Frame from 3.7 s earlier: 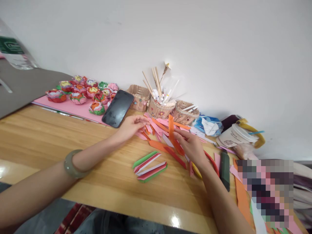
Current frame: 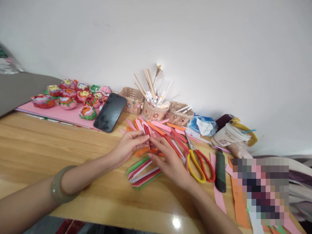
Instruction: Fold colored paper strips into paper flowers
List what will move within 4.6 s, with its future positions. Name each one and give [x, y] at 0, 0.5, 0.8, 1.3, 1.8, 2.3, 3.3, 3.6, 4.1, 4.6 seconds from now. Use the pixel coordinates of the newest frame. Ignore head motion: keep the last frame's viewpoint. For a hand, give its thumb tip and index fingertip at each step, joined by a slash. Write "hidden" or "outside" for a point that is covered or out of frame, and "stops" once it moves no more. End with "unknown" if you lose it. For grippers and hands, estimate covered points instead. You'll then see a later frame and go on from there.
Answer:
folded white paper strip: [146, 133] [141, 130] [137, 128] [137, 127] [145, 134] [142, 131] [142, 130] [139, 125] [139, 124] [145, 134]
folded red paper strip: [148, 133] [142, 131] [138, 129] [139, 128] [147, 137] hidden hidden hidden hidden hidden
folded pink paper strip: [160, 126] [161, 126] [161, 126] [170, 115] [146, 129] [143, 130] [143, 130] [139, 125] [139, 124] [145, 135]
folded orange paper strip: [143, 151] [143, 151] [143, 151] [143, 151] [143, 151] [143, 151] [143, 151] [143, 151] [150, 146] [155, 140]
folded orange paper strip: [155, 152] [155, 152] [155, 152] [155, 152] [155, 152] [155, 152] [155, 152] [153, 152] [159, 148] [159, 132]
left hand: [150, 138]/[152, 138] [144, 129]/[145, 129] [136, 125]/[137, 124] [139, 124]/[138, 126] [147, 130]/[148, 132] [147, 131]/[147, 131] [142, 129]/[145, 127] [138, 123]/[141, 121] [135, 121]/[140, 118] [148, 133]/[148, 134]
right hand: [150, 154]/[145, 137] [173, 134]/[169, 129] [166, 135]/[166, 134] [175, 122]/[172, 118] [155, 139]/[148, 131] [152, 142]/[143, 134] [157, 137]/[153, 138] [153, 143]/[148, 141] [160, 147]/[157, 146] [162, 132]/[163, 133]

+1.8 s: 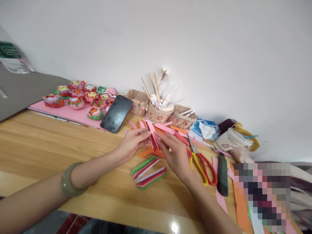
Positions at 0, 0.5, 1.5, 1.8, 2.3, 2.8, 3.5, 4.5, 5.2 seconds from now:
folded white paper strip: [150, 136] [148, 134] [148, 132] [144, 127] [144, 126] [150, 136] [154, 141] [150, 138] [151, 145]
folded pink paper strip: [153, 131] [149, 132] [148, 132] [145, 128] [144, 126] [151, 137] [155, 141] hidden hidden
folded orange paper strip: [147, 152] [147, 152] [147, 152] [147, 152] [155, 148] [160, 142] stops
folded orange paper strip: [162, 154] [162, 154] [162, 154] [159, 153] [164, 150] [166, 135] [157, 141] [152, 137] [153, 145]
left hand: [153, 133]/[153, 134] [152, 133]/[152, 134] [147, 131]/[150, 130] [143, 125]/[147, 124] [140, 123]/[145, 120] [153, 135]/[153, 136] [157, 143]/[159, 140] [153, 135]/[156, 135] [160, 146]/[157, 148]
right hand: [160, 141]/[153, 133] [157, 144]/[148, 136] [161, 140]/[157, 141] [157, 145]/[152, 143] [163, 149]/[160, 148] [167, 135]/[167, 135] [158, 141]/[157, 140] [149, 153]/[150, 134] [146, 163]/[152, 128]

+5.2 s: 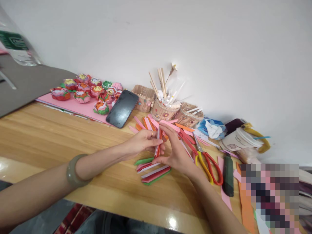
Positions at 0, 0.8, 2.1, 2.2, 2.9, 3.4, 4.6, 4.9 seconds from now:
green, red and white paper strip stack: [148, 164] [148, 164] [148, 164] [148, 164] [156, 160] [157, 152] [157, 151] [156, 149]
left hand: [168, 143]/[164, 145] [167, 143]/[165, 148] [166, 142]/[162, 145] [165, 144]/[161, 147] [152, 164]/[154, 159] [149, 151]/[151, 153] [155, 156]/[154, 157] [154, 149]/[155, 150]
right hand: [152, 160]/[159, 124] [153, 159]/[159, 126] [172, 138]/[167, 124] [169, 141]/[160, 130] [187, 138]/[179, 131] [184, 139]/[181, 135] [165, 151]/[161, 152] [166, 150]/[156, 146]

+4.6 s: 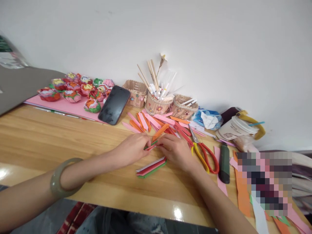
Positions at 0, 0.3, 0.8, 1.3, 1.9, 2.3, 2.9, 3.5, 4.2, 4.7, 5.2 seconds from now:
green, red and white paper strip stack: [152, 167] [152, 167] [152, 167] [152, 167] [152, 167] [152, 167] [152, 167] [152, 167] [148, 154] [149, 150] [151, 150]
left hand: [149, 149]/[149, 151] [148, 143]/[150, 144] [138, 149]/[144, 145] [140, 145]/[141, 137] [142, 151]/[139, 138] [143, 152]/[141, 138] [147, 146]/[151, 144] [144, 145]/[146, 146] [142, 145]/[146, 148] [144, 146]/[149, 148] [145, 150]/[149, 151]
right hand: [160, 144]/[156, 145] [160, 143]/[151, 140] [160, 145]/[154, 141] [161, 145]/[154, 141] [162, 146]/[154, 140] [161, 146]/[154, 140] [162, 145]/[153, 143] [163, 170]/[161, 158] [159, 154]/[156, 156] [155, 149]/[154, 152] [154, 154]/[153, 154]

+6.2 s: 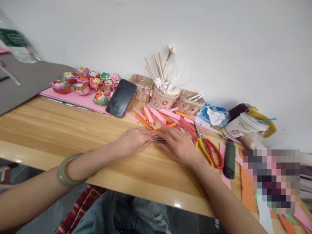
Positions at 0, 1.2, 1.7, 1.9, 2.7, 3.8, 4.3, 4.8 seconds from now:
green, red and white paper strip stack: [157, 135] [151, 137] [147, 140] [147, 138] [147, 139] [147, 139] [150, 142] [152, 143]
green, red and white paper strip stack: [157, 140] [151, 140] [147, 143] [147, 142] [147, 142] [148, 142] [150, 145] [152, 146]
right hand: [159, 142]/[158, 136] [163, 143]/[155, 133] [161, 144]/[154, 134] [161, 145]/[154, 133] [163, 146]/[155, 134] [163, 146]/[154, 137] [159, 147]/[155, 146] [159, 144]/[156, 142]

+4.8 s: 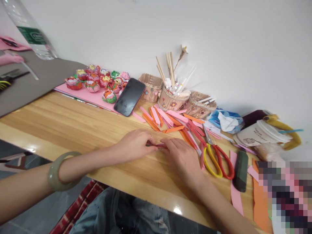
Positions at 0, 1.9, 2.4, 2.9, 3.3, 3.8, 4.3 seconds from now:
green, red and white paper strip stack: [158, 145] [160, 143] [154, 145] [149, 142] [149, 142] [150, 143] [152, 145]
green, red and white paper strip stack: [158, 148] [160, 147] [154, 148] [149, 145] [149, 145] [150, 146] [152, 147]
left hand: [159, 148]/[158, 149] [144, 147]/[152, 141] [146, 147]/[152, 141] [141, 147]/[141, 136] [146, 149]/[142, 134] [151, 145]/[152, 144] [149, 144]/[150, 149]
right hand: [165, 147]/[162, 144] [180, 139]/[173, 121] [156, 151]/[151, 133] [163, 148]/[149, 138] [162, 149]/[150, 137] [162, 149]/[148, 138] [159, 147]/[151, 143]

